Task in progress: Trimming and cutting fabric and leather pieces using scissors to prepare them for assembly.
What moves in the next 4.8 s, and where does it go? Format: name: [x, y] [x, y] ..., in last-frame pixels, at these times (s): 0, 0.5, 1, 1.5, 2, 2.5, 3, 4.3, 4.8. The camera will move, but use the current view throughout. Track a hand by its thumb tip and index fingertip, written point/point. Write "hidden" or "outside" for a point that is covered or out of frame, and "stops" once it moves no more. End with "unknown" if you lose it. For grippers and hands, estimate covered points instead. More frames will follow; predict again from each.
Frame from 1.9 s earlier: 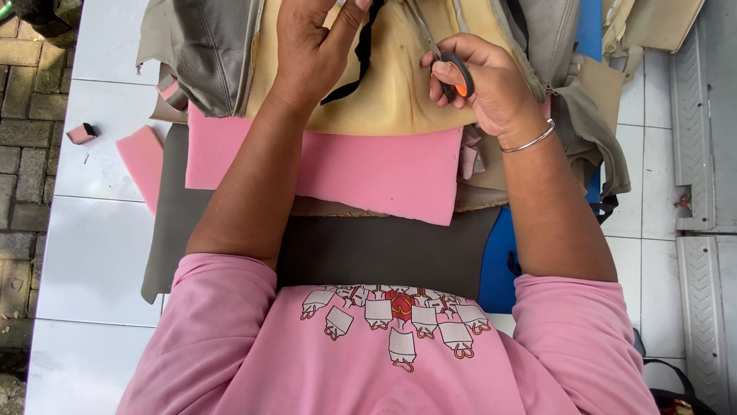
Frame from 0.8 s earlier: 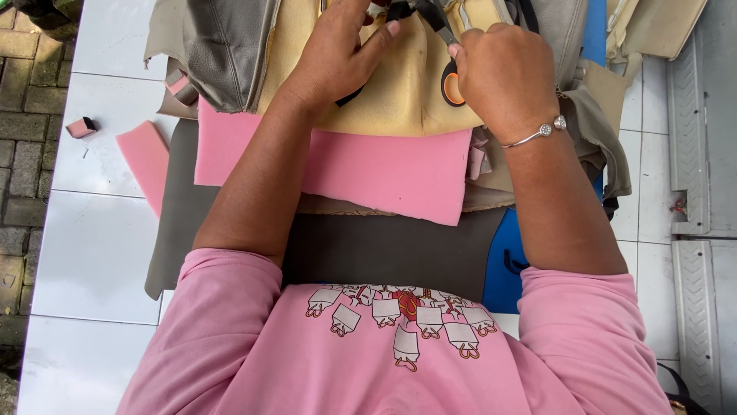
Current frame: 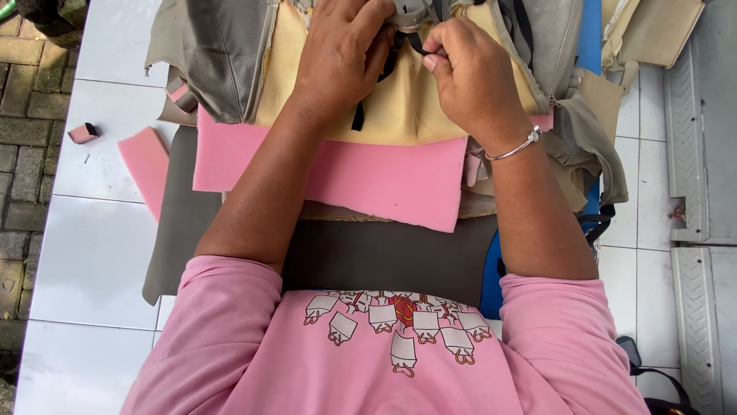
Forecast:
black and orange scissors: hidden hidden [492, 80] [492, 80] [472, 74] [458, 70] [472, 61] [427, 81] [427, 68]
long black elastic strap: [403, 44] [400, 57] [399, 59] [387, 44] [403, 48] [403, 64] [370, 59] stops
left hand: [388, 26]/[389, 17] [388, 41]/[401, 11] [404, 39]/[400, 15] [385, 20]/[384, 28] [403, 35]/[405, 27] [387, 42]/[397, 37] [391, 33]/[388, 6] [353, 6]/[335, 44] [350, 7]/[329, 44]
right hand: [433, 55]/[433, 49] [415, 51]/[428, 35] [420, 45]/[425, 43] [404, 66]/[410, 59] [421, 50]/[418, 55] [458, 93]/[477, 65] [472, 83]/[490, 72] [431, 95]/[416, 95] [440, 71]/[417, 88]

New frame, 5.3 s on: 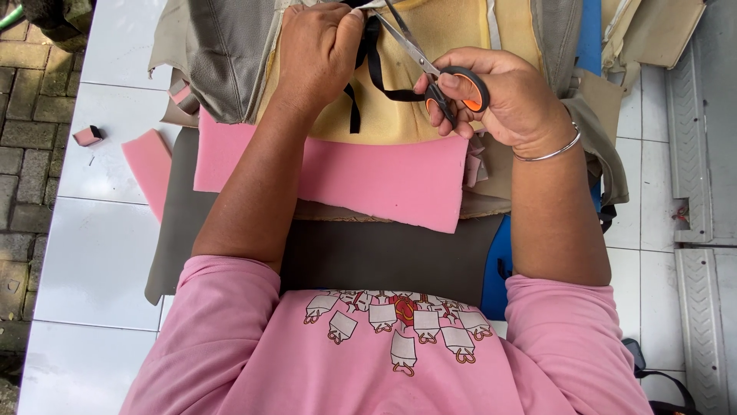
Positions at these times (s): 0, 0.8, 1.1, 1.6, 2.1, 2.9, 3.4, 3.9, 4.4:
black and orange scissors: [433, 71] [377, 88] [386, 81] [376, 90] [370, 93] [475, 49] [448, 40] [471, 61] hidden
gray leather seat cover with yellow foam lining: [394, 71] [417, 59] [418, 63] [419, 65] [415, 61] [402, 65] [389, 80] [386, 82] [384, 36]
long black elastic strap: [374, 62] [374, 62] [374, 62] [374, 62] [374, 62] [374, 62] [374, 62] [375, 84] [374, 106]
left hand: [351, 11]/[334, 48] [360, 12]/[372, 23] [378, 19]/[370, 34] [381, 34]/[370, 46] [358, 16]/[349, 28] [357, 22]/[341, 40] [364, 28]/[363, 40] [368, 35]/[370, 42] outside
right hand: [439, 78]/[422, 88] [377, 96]/[357, 92] [395, 89]/[364, 87] [369, 101]/[358, 97] [366, 104]/[350, 104] [469, 70]/[489, 45] [446, 45]/[459, 34] [405, 61]/[396, 59] [394, 73]/[389, 76]

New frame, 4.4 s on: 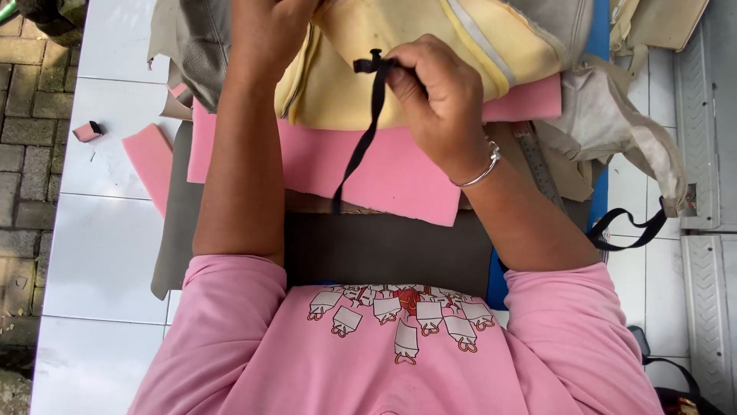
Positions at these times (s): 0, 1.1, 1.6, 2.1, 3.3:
gray leather seat cover with yellow foam lining: [386, 32] [405, 45] [401, 51] [398, 56] [385, 56]
long black elastic strap: [377, 104] [425, 116] [425, 116] [425, 116] [447, 85]
black elastic strap: hidden outside hidden hidden [428, 124]
left hand: outside [406, 106]/[401, 87] [381, 68]/[388, 68] [373, 48]/[379, 40] outside/[331, 16]

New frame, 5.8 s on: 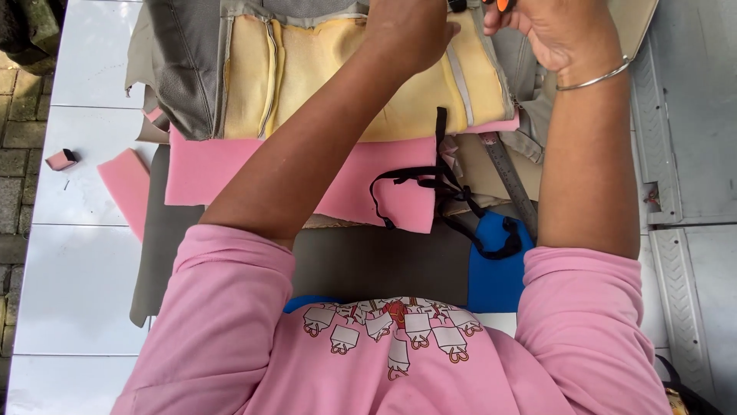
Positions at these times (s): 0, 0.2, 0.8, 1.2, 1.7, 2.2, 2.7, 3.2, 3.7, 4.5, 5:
black and orange scissors: hidden [517, 17] [459, 81] [466, 76] [464, 83] [460, 86] [453, 91] [453, 91] [455, 90] [455, 82] [448, 84]
gray leather seat cover with yellow foam lining: hidden [346, 59] [368, 78] [373, 79] [376, 81] [375, 81] [378, 84] [378, 87] stops

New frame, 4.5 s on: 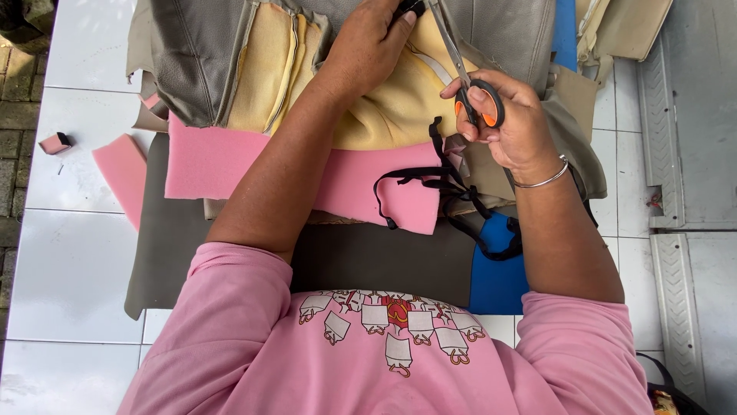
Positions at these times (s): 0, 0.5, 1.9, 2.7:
black and orange scissors: [464, 78] [457, 80] [454, 78] [435, 91]
right hand: [471, 87]/[450, 94] [464, 89]/[443, 93] [472, 81]/[433, 99] [434, 103]/[426, 107]

